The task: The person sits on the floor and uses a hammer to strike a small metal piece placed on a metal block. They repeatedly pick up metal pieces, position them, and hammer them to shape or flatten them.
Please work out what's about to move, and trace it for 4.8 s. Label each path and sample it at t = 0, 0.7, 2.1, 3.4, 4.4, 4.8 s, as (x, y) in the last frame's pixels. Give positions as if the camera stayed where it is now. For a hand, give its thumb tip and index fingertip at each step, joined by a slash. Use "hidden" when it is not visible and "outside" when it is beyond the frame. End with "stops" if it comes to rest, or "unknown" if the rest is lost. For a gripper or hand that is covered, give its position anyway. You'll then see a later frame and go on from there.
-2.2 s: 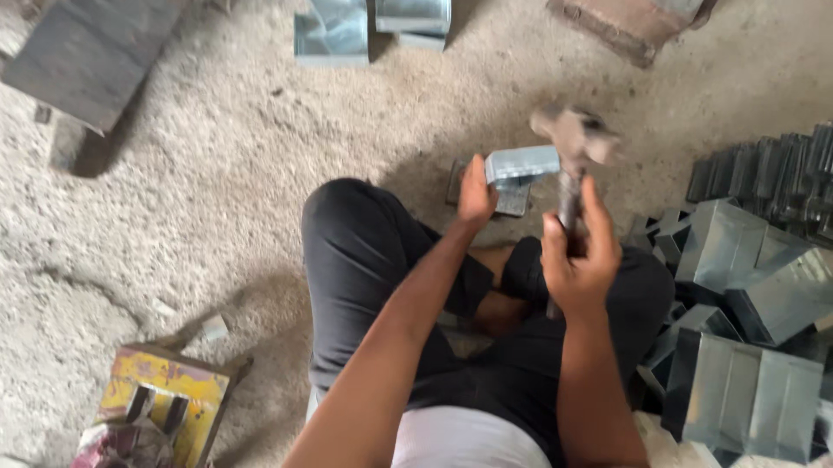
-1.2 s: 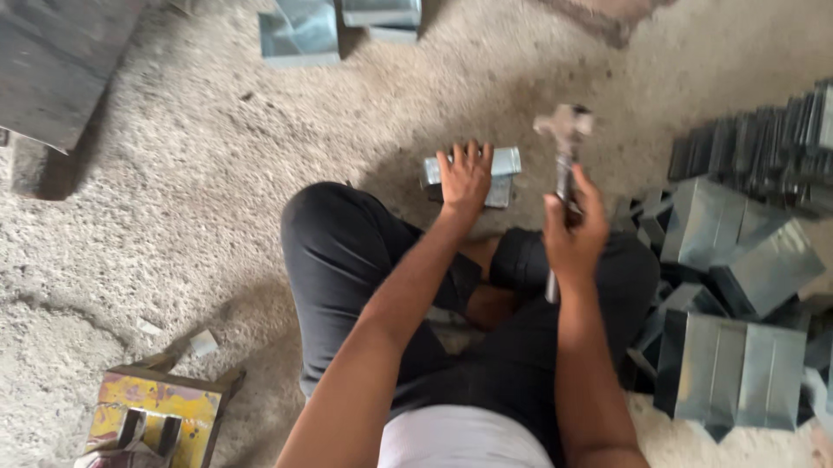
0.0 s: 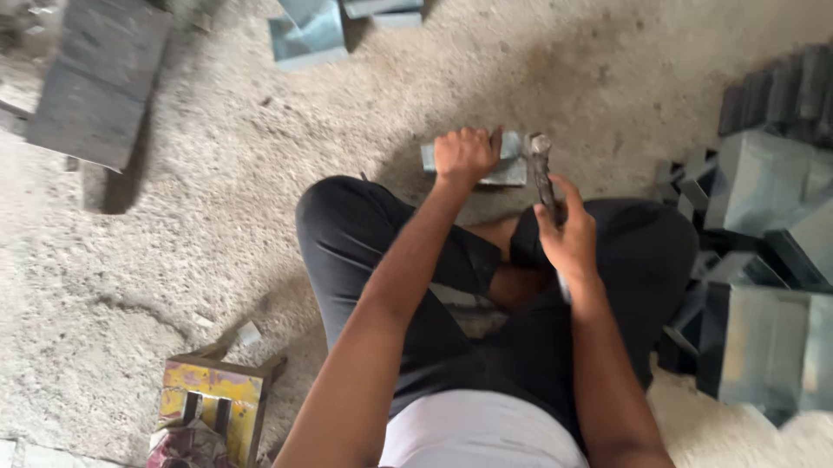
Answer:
ball-peen hammer: (547, 198) (506, 185) (532, 161) (591, 146) (565, 171) (528, 213)
shiny sheet-metal tray: (471, 155) (504, 133) (467, 171) (465, 150) (495, 123) (437, 175)
left hand: (498, 129)/(478, 145) (461, 134)/(469, 151) (467, 148)/(483, 129) (486, 144)/(486, 136) (467, 138)/(459, 109) (476, 152)/(476, 121)
right hand: (540, 203)/(562, 174) (515, 211)/(529, 185) (529, 177)/(541, 151) (574, 168)/(594, 143) (551, 198)/(581, 157) (520, 212)/(539, 182)

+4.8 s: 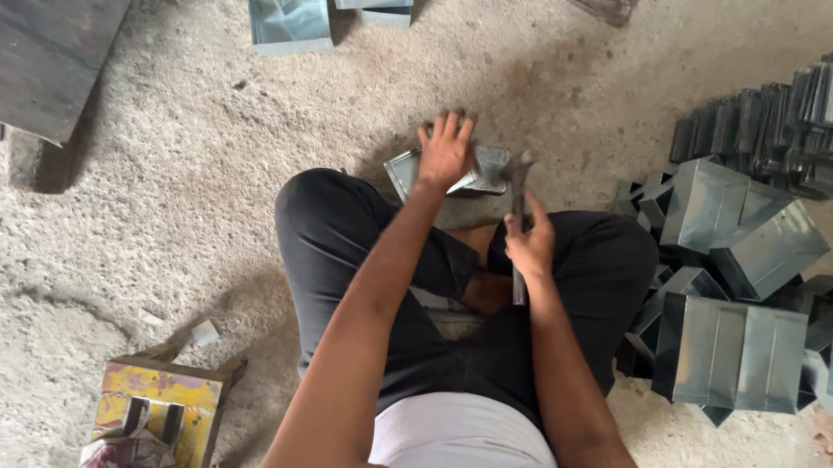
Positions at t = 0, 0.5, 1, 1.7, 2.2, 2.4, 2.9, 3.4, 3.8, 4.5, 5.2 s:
ball-peen hammer: (518, 214) (554, 209) (533, 194) (576, 194) (544, 191) (567, 183) (561, 209) (491, 195) (525, 216) (529, 199) (522, 206)
shiny sheet-metal tray: (427, 172) (454, 166) (458, 166) (461, 164) (458, 167) (460, 157) (514, 144) (493, 134) (452, 141) (464, 169) (450, 169)
left hand: (466, 151)/(468, 120) (483, 150)/(473, 147) (491, 150)/(480, 150) (494, 153)/(482, 156) (492, 152)/(480, 156) (492, 151)/(479, 155) (477, 140)/(475, 138) (456, 142)/(462, 141) (484, 164)/(481, 157) (471, 167)/(485, 118) (446, 157)/(440, 122)
right hand: (511, 213)/(530, 184) (540, 218)/(573, 191) (531, 206)/(551, 179) (560, 212)/(579, 191) (545, 204)/(555, 181) (553, 207)/(568, 186) (543, 229)/(567, 201) (492, 220)/(496, 191) (517, 226)/(534, 201) (519, 206)/(539, 183) (515, 212)/(529, 190)

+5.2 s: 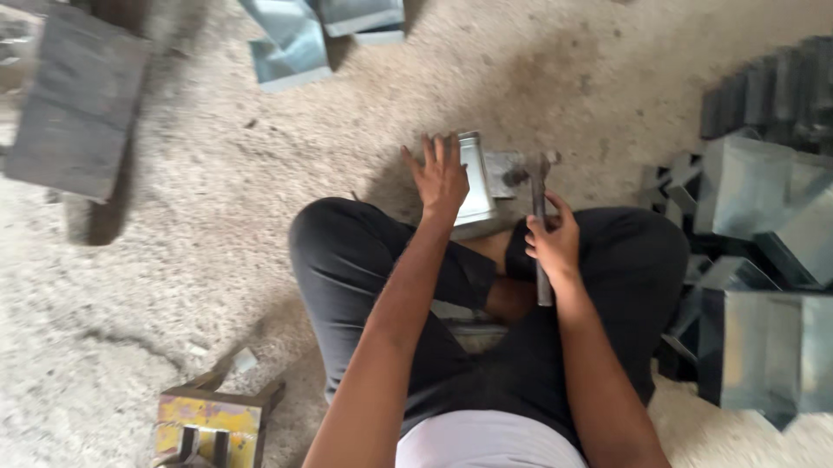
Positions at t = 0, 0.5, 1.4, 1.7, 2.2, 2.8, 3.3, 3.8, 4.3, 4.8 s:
ball-peen hammer: (539, 212) (520, 245) (513, 243) (513, 243) (508, 234) (559, 203) (524, 196) (548, 206) (559, 193) (561, 193)
shiny sheet-metal tray: (463, 179) (367, 82) (310, 0) (310, 0) (310, 0) hidden hidden hidden hidden hidden
shiny sheet-metal tray: (752, 351) (752, 351) (796, 367) (604, 186) (456, 186) (457, 189) (468, 194) (475, 179) (469, 168) (468, 167)
left hand: (458, 168)/(449, 134) (370, 136)/(351, 118) (476, 166)/(479, 160) (442, 147)/(476, 157) (434, 165)/(433, 147) (458, 161)/(477, 147) (473, 160)/(489, 150) (481, 158)/(499, 141) (488, 163)/(489, 151) (483, 159)/(486, 148)
right hand: (532, 220)/(545, 196) (513, 242)/(521, 218) (726, 292)/(742, 301) (622, 261)/(626, 253) (501, 228)/(520, 202) (545, 209)/(569, 180) (526, 205)/(523, 168) (536, 214)/(554, 180) (563, 195)/(584, 156) (547, 206)/(562, 166)

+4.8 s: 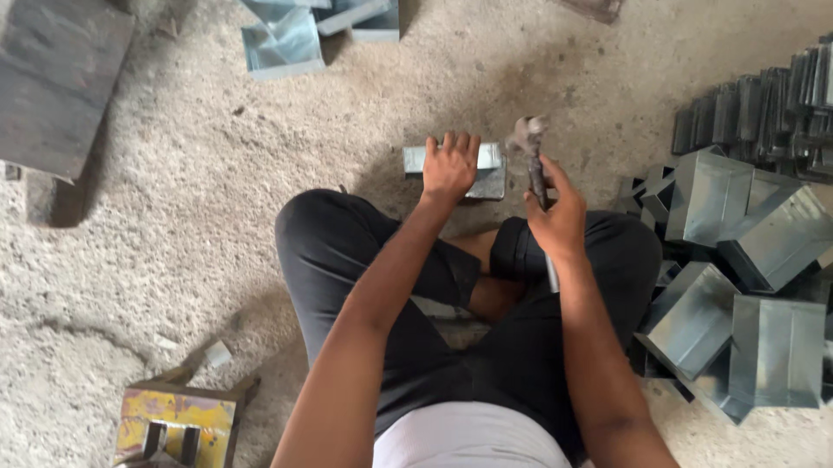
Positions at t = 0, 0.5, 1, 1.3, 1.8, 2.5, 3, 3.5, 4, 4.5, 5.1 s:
ball-peen hammer: (539, 182) (492, 169) (482, 171) (509, 184) (544, 184) (558, 202) (542, 210) (544, 206) (487, 204) (553, 223) (522, 195)
shiny sheet-metal tray: (452, 160) (497, 142) (501, 146) (476, 162) (464, 168) (463, 164) (458, 171) (494, 153) (493, 142) (446, 166) (450, 192)
left hand: (466, 153)/(469, 142) (469, 166)/(463, 146) (470, 165)/(465, 146) (477, 164)/(476, 139) (481, 161)/(482, 151) (493, 197)/(475, 181) (490, 141)/(469, 152) (453, 147)/(457, 159) (453, 147)/(456, 159) (472, 165)/(476, 131) (458, 169)/(476, 151)
right hand: (526, 195)/(540, 157) (484, 189)/(497, 147) (479, 188)/(482, 145) (501, 189)/(513, 151) (534, 196)/(553, 160) (542, 217)/(566, 187) (528, 218)/(551, 188) (523, 220)/(551, 186) (489, 221)/(492, 182) (537, 229)/(556, 199) (513, 213)/(528, 180)

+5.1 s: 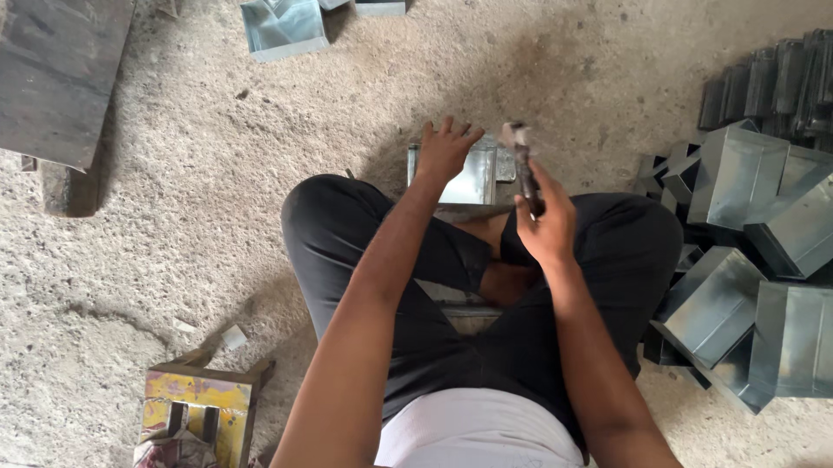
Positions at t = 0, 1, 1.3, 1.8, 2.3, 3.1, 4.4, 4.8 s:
ball-peen hammer: (527, 179) (538, 157) (553, 167) (488, 157) (479, 160) (553, 182) (558, 197) (488, 192)
shiny sheet-metal tray: (453, 174) (459, 145) (497, 123) (480, 133) (488, 134) (454, 164) (484, 136) (480, 134)
left hand: (461, 150)/(480, 130) (482, 139)/(486, 127) (477, 149)/(469, 123) (476, 150)/(468, 130) (474, 146)/(470, 123) (469, 127)/(471, 112) (447, 128)/(455, 142) (454, 130)/(461, 148)
right hand: (517, 198)/(533, 163) (541, 170)/(555, 129) (542, 189)/(569, 147) (495, 173)/(508, 128) (486, 173)/(489, 126) (542, 182)/(561, 148) (549, 219)/(583, 180) (497, 203)/(505, 170)

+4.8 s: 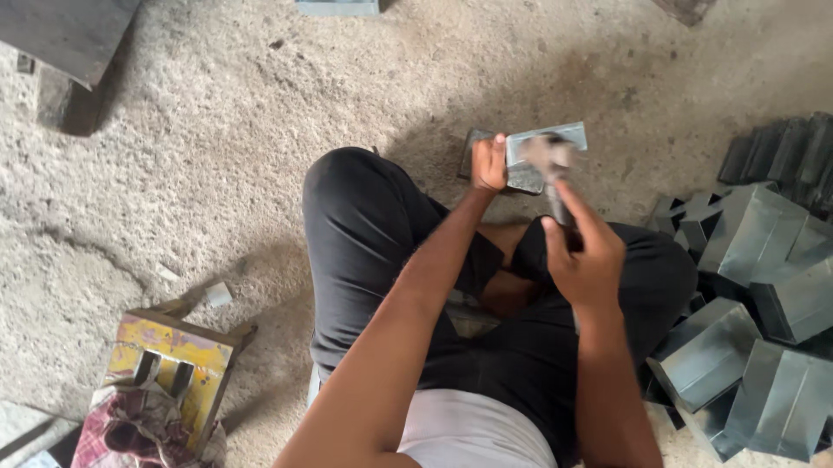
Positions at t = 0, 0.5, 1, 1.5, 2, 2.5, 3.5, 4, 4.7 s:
ball-peen hammer: (560, 205) (596, 211) (552, 220) (548, 242) (558, 252) (558, 252) (542, 220) (595, 181) (562, 213)
shiny sheet-metal tray: (544, 143) (524, 139) (514, 157) outside outside stops
shiny sheet-metal tray: (778, 400) (778, 400) (778, 400) (778, 400) (778, 400) (830, 331) (477, 167) (481, 173) (485, 174)
left hand: (500, 133)/(500, 152) (522, 146)/(517, 136) (478, 139)/(469, 120) (411, 102)/(403, 76) (425, 108)/(421, 93) (496, 122)/(505, 123) (463, 140)/(476, 115) (495, 146)/(518, 138) (473, 148)/(469, 101)
right hand: (552, 217)/(569, 186) (578, 210)/(607, 180) (537, 216)/(552, 195) (532, 248)/(543, 221) (699, 288)/(733, 290) (806, 342)/outside (536, 208)/(559, 185) (577, 190)/(608, 158) (550, 211)/(571, 182)

